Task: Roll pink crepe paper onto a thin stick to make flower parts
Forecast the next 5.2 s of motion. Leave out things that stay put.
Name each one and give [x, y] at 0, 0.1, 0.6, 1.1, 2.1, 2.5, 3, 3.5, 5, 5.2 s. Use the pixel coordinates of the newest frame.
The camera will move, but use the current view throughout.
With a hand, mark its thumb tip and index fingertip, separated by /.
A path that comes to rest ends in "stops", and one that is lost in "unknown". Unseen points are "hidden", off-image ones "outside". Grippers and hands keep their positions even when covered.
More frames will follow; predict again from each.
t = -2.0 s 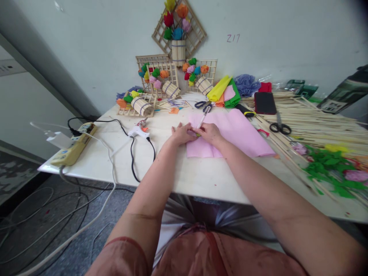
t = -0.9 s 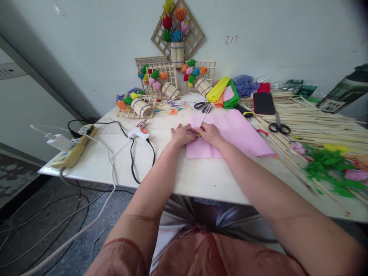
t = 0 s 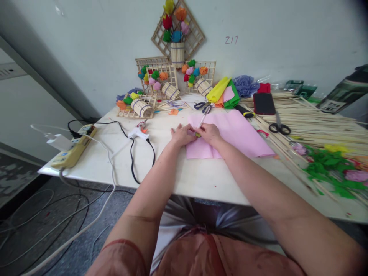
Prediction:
thin white pen: [203, 120] [203, 120] [205, 120] [205, 120] [205, 119] [205, 119] [207, 118] [207, 118] [210, 116] [210, 116]

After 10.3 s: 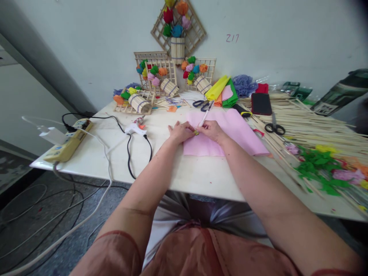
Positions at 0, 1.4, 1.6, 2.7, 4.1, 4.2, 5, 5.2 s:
thin white pen: [206, 116] [204, 119] [203, 119] [206, 131] [213, 126] stops
left hand: [195, 134]/[194, 131] [194, 139]/[194, 131] [194, 139]/[194, 131] [196, 136]/[194, 131] [191, 133]/[192, 126] [191, 133]/[193, 126] [204, 139]/[204, 134] [203, 139]/[203, 135]
right hand: [195, 129]/[196, 130] [194, 131]/[195, 131] [194, 131]/[195, 131] [199, 130]/[194, 126] [206, 130]/[203, 126] stops

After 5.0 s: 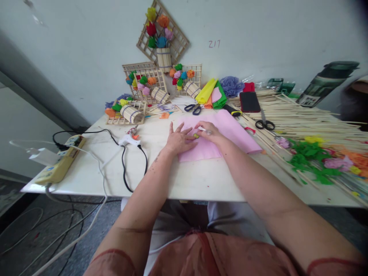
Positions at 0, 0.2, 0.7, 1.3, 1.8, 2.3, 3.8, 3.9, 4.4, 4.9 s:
thin white pen: [205, 130] [205, 130] [206, 131] [206, 130] [206, 131] [205, 130] [204, 118] [204, 117] [203, 119] [200, 119]

